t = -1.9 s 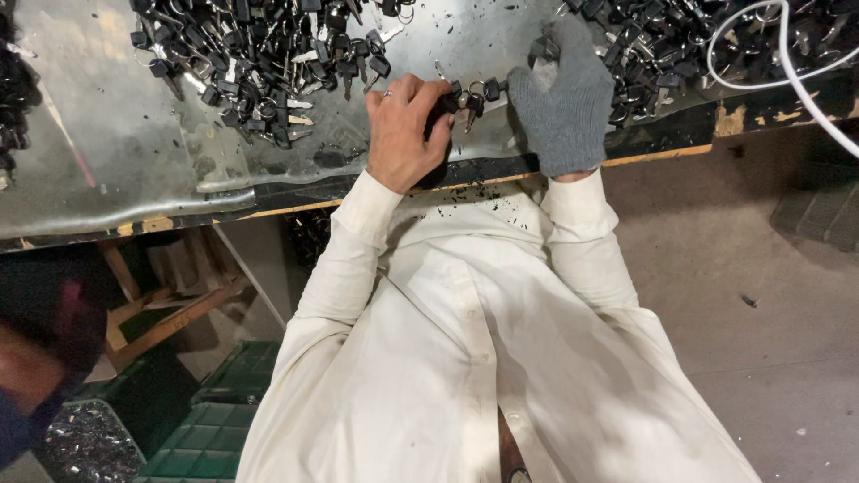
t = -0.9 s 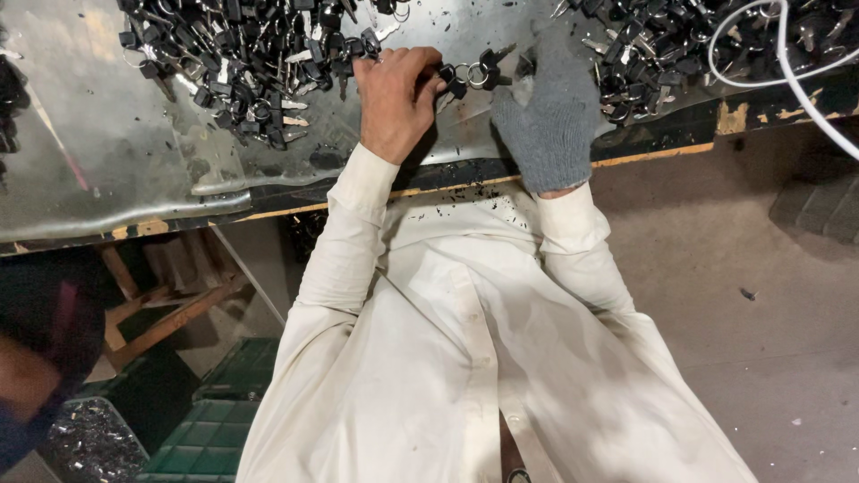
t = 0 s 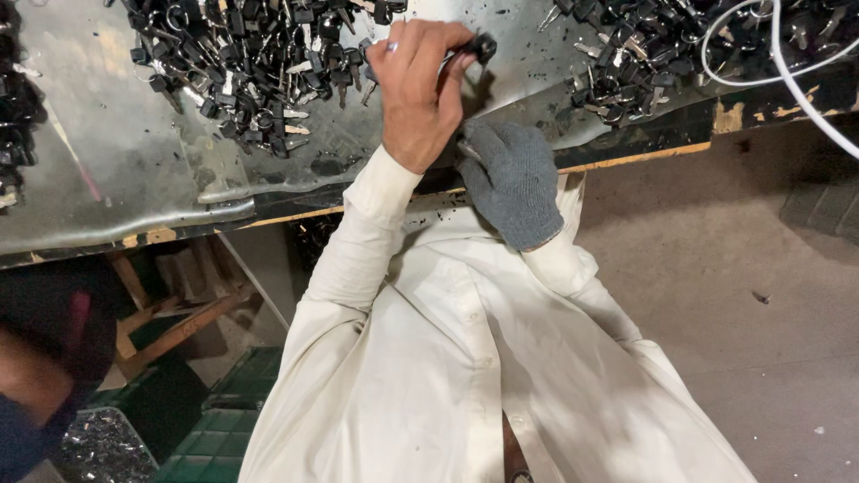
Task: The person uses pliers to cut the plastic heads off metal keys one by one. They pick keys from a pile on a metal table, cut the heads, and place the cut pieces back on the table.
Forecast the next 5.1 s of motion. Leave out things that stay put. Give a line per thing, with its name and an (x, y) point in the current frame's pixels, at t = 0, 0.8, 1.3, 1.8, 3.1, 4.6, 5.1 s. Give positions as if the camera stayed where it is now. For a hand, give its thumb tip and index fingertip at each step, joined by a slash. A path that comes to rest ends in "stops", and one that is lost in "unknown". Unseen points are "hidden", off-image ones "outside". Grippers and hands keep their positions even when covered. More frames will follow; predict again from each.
cutting tool with silver wrapped handle: (470, 150) (465, 138) (471, 136) (476, 136) (531, 139) (494, 129) (482, 122)
bunch of black-headed keys on rings: (472, 51) (460, 87) (457, 92) (452, 92) hidden hidden hidden
black-headed key pair on ring: hidden hidden hidden hidden (522, 63) (471, 90) (465, 98)
left hand: (466, 56)/(466, 40) (427, 128)/(436, 121) (435, 121)/(433, 114) (434, 125)/(434, 116) (490, 97)/(510, 63) (454, 120)/(463, 105) (445, 139)/(460, 107)
right hand: (466, 163)/(470, 130) (459, 145)/(456, 116) (461, 141)/(463, 107) (466, 140)/(467, 104) (501, 142)/(518, 116) (483, 137)/(488, 106) (469, 153)/(467, 126)

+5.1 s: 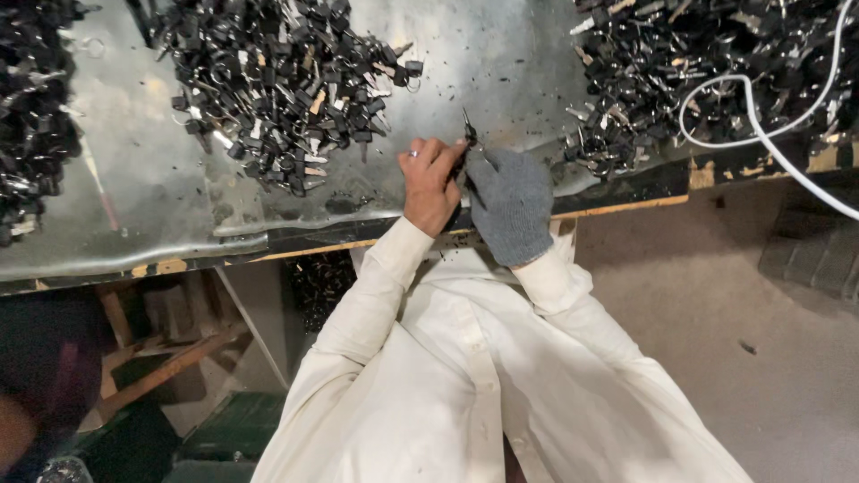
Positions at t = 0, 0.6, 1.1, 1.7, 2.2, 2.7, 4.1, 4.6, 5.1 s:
cutting tool with silver wrapped handle: (486, 158) (487, 194) (524, 178) (488, 200) (485, 178) (466, 169) (462, 181) (472, 179) (470, 181)
black-headed key pair on ring: (470, 140) (471, 143) (486, 154) (462, 142) (457, 150) (456, 144) (459, 150) (459, 149) (466, 148)
left hand: (450, 174)/(465, 147) (456, 170)/(438, 135) (477, 195)/(485, 158) (449, 166)/(459, 140) (442, 171)/(446, 160) (438, 169)/(443, 164) (442, 174)/(436, 143) (449, 186)/(440, 155) (444, 176)/(443, 154)
right hand: (474, 184)/(473, 161) (483, 200)/(484, 176) (509, 179)/(518, 157) (480, 207)/(486, 178) (477, 183)/(488, 152) (465, 171)/(461, 147) (463, 185)/(462, 160) (463, 177)/(463, 168) (464, 181)/(465, 159)

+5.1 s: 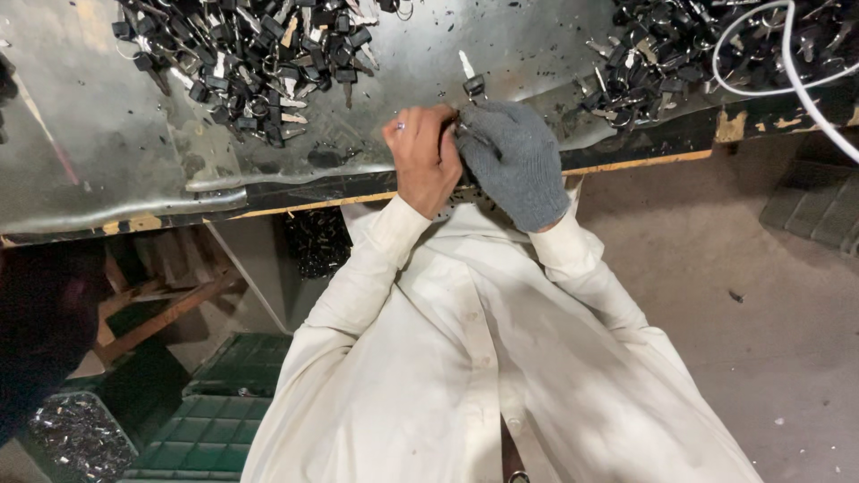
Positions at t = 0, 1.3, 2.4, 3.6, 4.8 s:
cutting tool with silver wrapped handle: (476, 138) (553, 161) (524, 109) (481, 133) (494, 156)
black-headed key pair on ring: hidden hidden (504, 94) (477, 94) (484, 104)
left hand: (446, 132)/(445, 107) (532, 41)/(583, 2) (480, 115)/(495, 93) (458, 125)/(467, 106) (465, 114)/(484, 88)
right hand: (469, 139)/(471, 113) (520, 177)/(557, 128) (515, 118)/(552, 72) (481, 131)/(477, 115) (486, 166)/(485, 141)

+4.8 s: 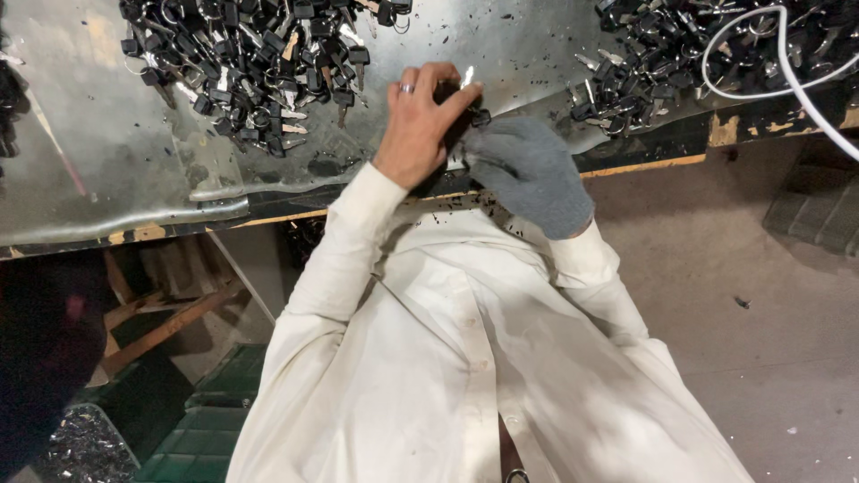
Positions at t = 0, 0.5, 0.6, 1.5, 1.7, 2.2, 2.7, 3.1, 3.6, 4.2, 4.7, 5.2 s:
cutting tool with silver wrapped handle: (483, 158) (488, 151) (489, 141) (470, 131) (486, 130) (485, 130) (464, 136) (462, 143) (477, 163) (458, 150) (470, 162) (475, 138)
black-headed key pair on ring: (474, 107) (464, 104) (465, 105) (467, 97) (464, 99) (462, 92) (465, 97) (464, 99) (454, 102) stops
left hand: (456, 118)/(473, 92) (453, 125)/(448, 105) (451, 129)/(452, 115) (442, 131)/(454, 120) (442, 126)/(449, 115) (448, 113)/(445, 100) (437, 123)/(450, 102) (434, 131)/(450, 106) (437, 126)/(439, 106) (429, 132)/(438, 129) (436, 132)/(422, 91) (436, 137)/(431, 109)
right hand: (476, 168)/(474, 144) (478, 156)/(487, 126) (480, 145)/(491, 111) (469, 133)/(469, 113) (473, 134)/(475, 101) (473, 132)/(482, 109) (460, 133)/(459, 116) (462, 143)/(460, 117) (473, 171)/(473, 140) (450, 149)/(448, 130) (467, 164)/(464, 137) (462, 146)/(460, 122)

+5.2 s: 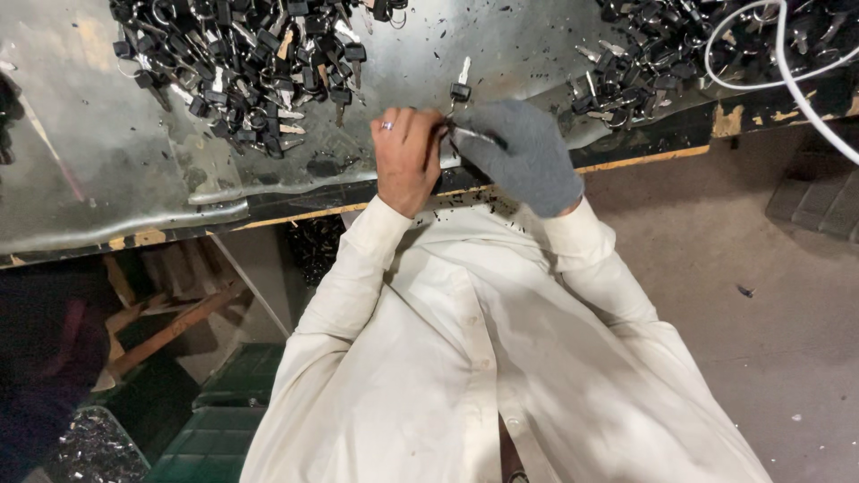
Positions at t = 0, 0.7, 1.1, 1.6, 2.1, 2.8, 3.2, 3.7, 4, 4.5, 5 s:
cutting tool with silver wrapped handle: (476, 137) (511, 140) (535, 111) (487, 137) (499, 128) (470, 134) (515, 157) (519, 149) (546, 74) (475, 144) (478, 139)
black-headed key pair on ring: (458, 103) (441, 125) (496, 115) (483, 97) (480, 103) (471, 95) (480, 158) (483, 146) (491, 79) (470, 110) (457, 99)
left hand: (436, 135)/(431, 106) (439, 147)/(450, 111) (477, 135)/(490, 113) (449, 120)/(463, 93) (451, 128)/(459, 109) (440, 131)/(454, 122) (482, 164)/(473, 141) (474, 158)/(473, 146) (474, 105)/(485, 82) (445, 135)/(452, 125) (444, 128)/(451, 113)
right hand: (464, 145)/(462, 120) (509, 142)/(516, 74) (521, 114)/(535, 91) (483, 139)/(485, 113) (482, 134)/(482, 111) (463, 139)/(466, 113) (485, 160)/(509, 113) (494, 146)/(512, 82) (521, 68)/(568, 17) (474, 144)/(472, 119) (471, 138)/(471, 117)

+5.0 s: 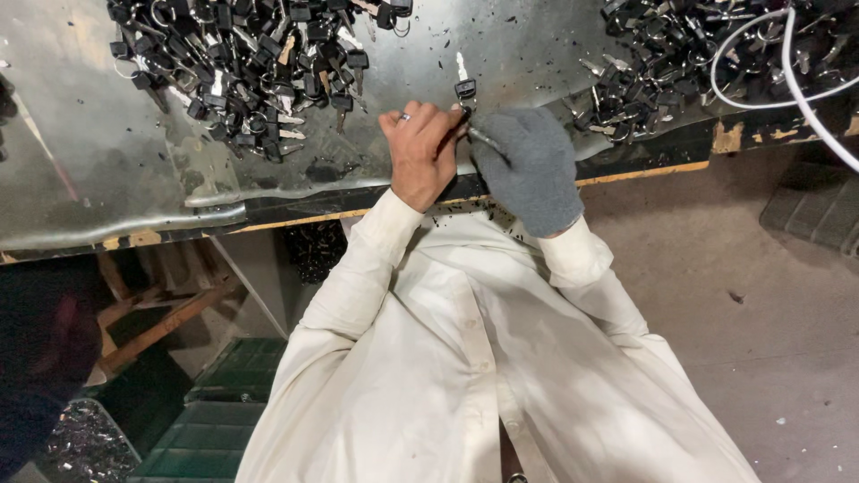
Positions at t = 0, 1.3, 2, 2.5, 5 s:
cutting tool with silver wrapped handle: (486, 141) (475, 136) (502, 136) (502, 137) (263, 33)
black-headed key pair on ring: (464, 99) (465, 99) (464, 110) (458, 145) hidden
small heap of black-headed keys: (244, 64) (244, 64) (244, 64) (244, 64) (177, 36)
left hand: (451, 129)/(459, 114) (437, 139)/(454, 127) (441, 140)/(467, 118) (477, 156)/(453, 118) outside
right hand: (478, 141)/(480, 119) (471, 142)/(470, 116) (480, 143)/(499, 103) (477, 149)/(497, 105) (301, 102)/outside

